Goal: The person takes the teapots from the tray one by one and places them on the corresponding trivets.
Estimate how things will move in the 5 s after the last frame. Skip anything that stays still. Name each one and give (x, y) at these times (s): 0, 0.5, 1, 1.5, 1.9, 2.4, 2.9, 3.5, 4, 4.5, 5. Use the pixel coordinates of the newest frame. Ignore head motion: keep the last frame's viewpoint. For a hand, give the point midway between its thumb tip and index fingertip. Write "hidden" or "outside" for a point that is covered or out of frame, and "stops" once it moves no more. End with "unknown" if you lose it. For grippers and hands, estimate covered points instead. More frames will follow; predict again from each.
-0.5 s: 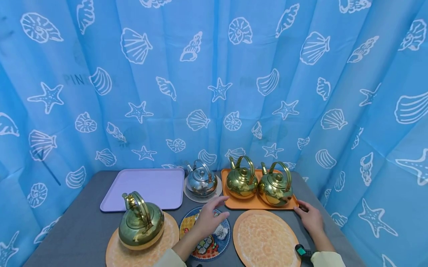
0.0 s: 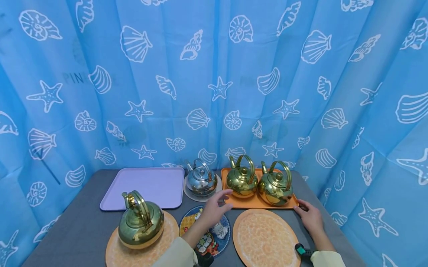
small gold teapot: (242, 181) (242, 181) (242, 181) (242, 181) (243, 183) (244, 187) (243, 189) (243, 189) (243, 191) (242, 195) (235, 200)
left hand: (236, 196) (242, 185) (253, 176) (258, 172) (257, 172) (256, 173) (251, 171) (251, 174) (251, 175) (248, 177) (239, 181)

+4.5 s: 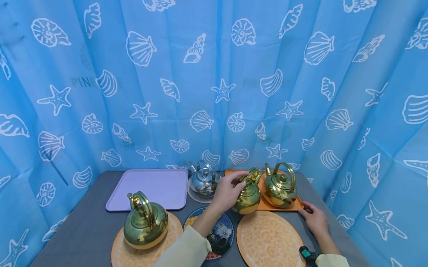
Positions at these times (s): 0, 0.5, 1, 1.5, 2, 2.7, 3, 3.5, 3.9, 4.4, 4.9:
small gold teapot: (245, 196) (238, 202) (227, 206) (218, 212) (214, 216) (211, 217) (210, 217) stops
left hand: (251, 178) (242, 182) (231, 186) (222, 190) (216, 194) (211, 196) (210, 197) (209, 198) (208, 200) (212, 202) (233, 213)

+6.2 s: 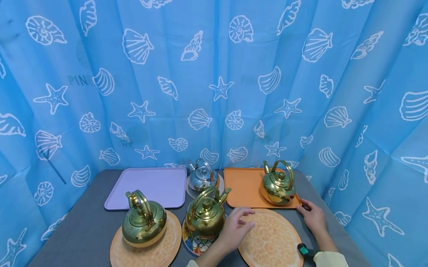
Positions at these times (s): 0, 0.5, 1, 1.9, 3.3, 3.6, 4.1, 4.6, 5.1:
left hand: (260, 216) (260, 212) (256, 209) (251, 206) stops
right hand: (304, 204) (304, 204) (304, 203) (304, 204) (300, 171) (295, 171) (292, 170) (292, 171) (296, 173)

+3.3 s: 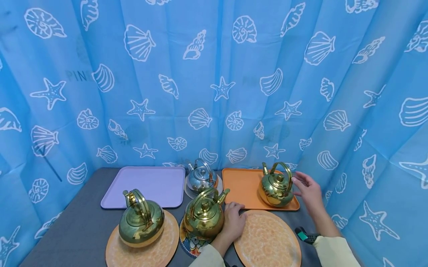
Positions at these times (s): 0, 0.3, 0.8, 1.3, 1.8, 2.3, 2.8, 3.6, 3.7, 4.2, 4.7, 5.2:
large gold teapot: (276, 189) (276, 189) (276, 189) (278, 190) (280, 194) (281, 202) (280, 209) (274, 221) stops
left hand: (249, 209) (249, 209) (249, 210) (249, 210) (249, 210) (249, 210) (249, 210) (250, 210) (250, 210) (250, 210) (258, 210) (263, 200)
right hand: (299, 174) (295, 173) (292, 172) (292, 174) (296, 176) (300, 183) (300, 191) (293, 202) (292, 203) (296, 205) (299, 195) (300, 189)

